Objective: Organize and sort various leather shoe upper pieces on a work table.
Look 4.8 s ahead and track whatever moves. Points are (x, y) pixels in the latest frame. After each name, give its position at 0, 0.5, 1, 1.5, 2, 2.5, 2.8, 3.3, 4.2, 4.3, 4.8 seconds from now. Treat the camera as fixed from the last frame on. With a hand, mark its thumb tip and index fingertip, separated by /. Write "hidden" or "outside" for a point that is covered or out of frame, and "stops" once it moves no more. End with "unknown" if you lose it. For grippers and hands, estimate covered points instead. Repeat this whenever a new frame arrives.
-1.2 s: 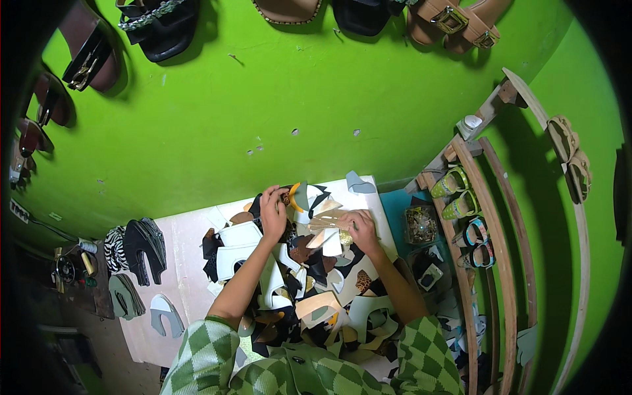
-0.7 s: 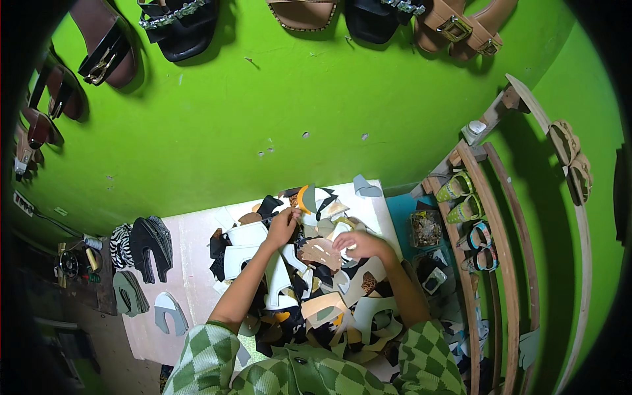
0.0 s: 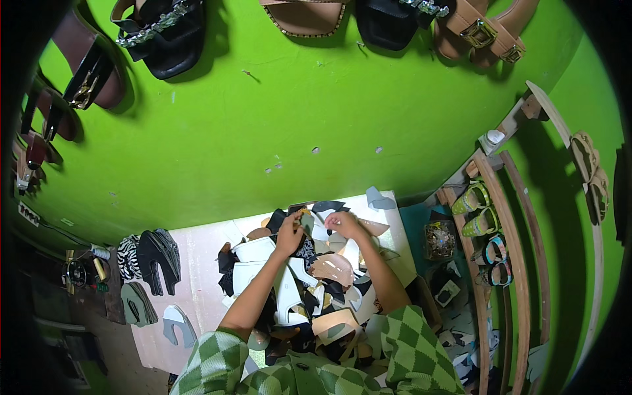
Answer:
pile of mixed leather pieces: (316, 276) (318, 278) (321, 297) (314, 321) (312, 319) (314, 316) (319, 313) (324, 300) (329, 304) (327, 304) (324, 308)
left hand: (299, 229)/(298, 215) (303, 232)/(310, 224) (277, 230)/(278, 215) (300, 305)/(306, 291) (283, 319)/(273, 295) (299, 321)/(296, 309) (305, 330)/(293, 307) (323, 332)/(317, 314) (320, 341)/(323, 337) stops
right hand: (327, 227)/(327, 225) (325, 244)/(331, 214) (338, 288)/(331, 281) (335, 318)/(326, 311) (335, 318)/(340, 299) (345, 348)/(360, 326) (347, 347)/(352, 326) (353, 336)/(350, 331) (345, 346)/(332, 335) (343, 344)/(335, 338) (369, 354)/(359, 345)

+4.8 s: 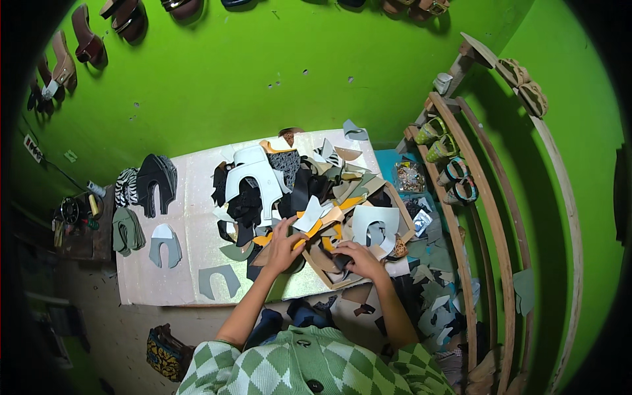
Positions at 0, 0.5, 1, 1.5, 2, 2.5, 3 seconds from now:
pale blue-white U-shaped leather upper: (375, 221) (330, 240) (342, 253) (384, 226) (333, 162) (307, 198) (304, 189)
yellow leather piece: hidden hidden (379, 226) (355, 204) (283, 158) hidden hidden
left hand: (304, 245)/(306, 239) (322, 230)/(326, 212) (323, 229)/(327, 218) (319, 224)/(319, 210) (254, 199)/(251, 188) (289, 211)/(296, 202) (296, 198)/(284, 177)
right hand: (349, 263)/(338, 250) (333, 257)/(342, 236) (355, 257)/(344, 245) (405, 223)/(397, 208) (352, 168)/(327, 147) (331, 213)/(316, 196) (332, 240)/(353, 229)

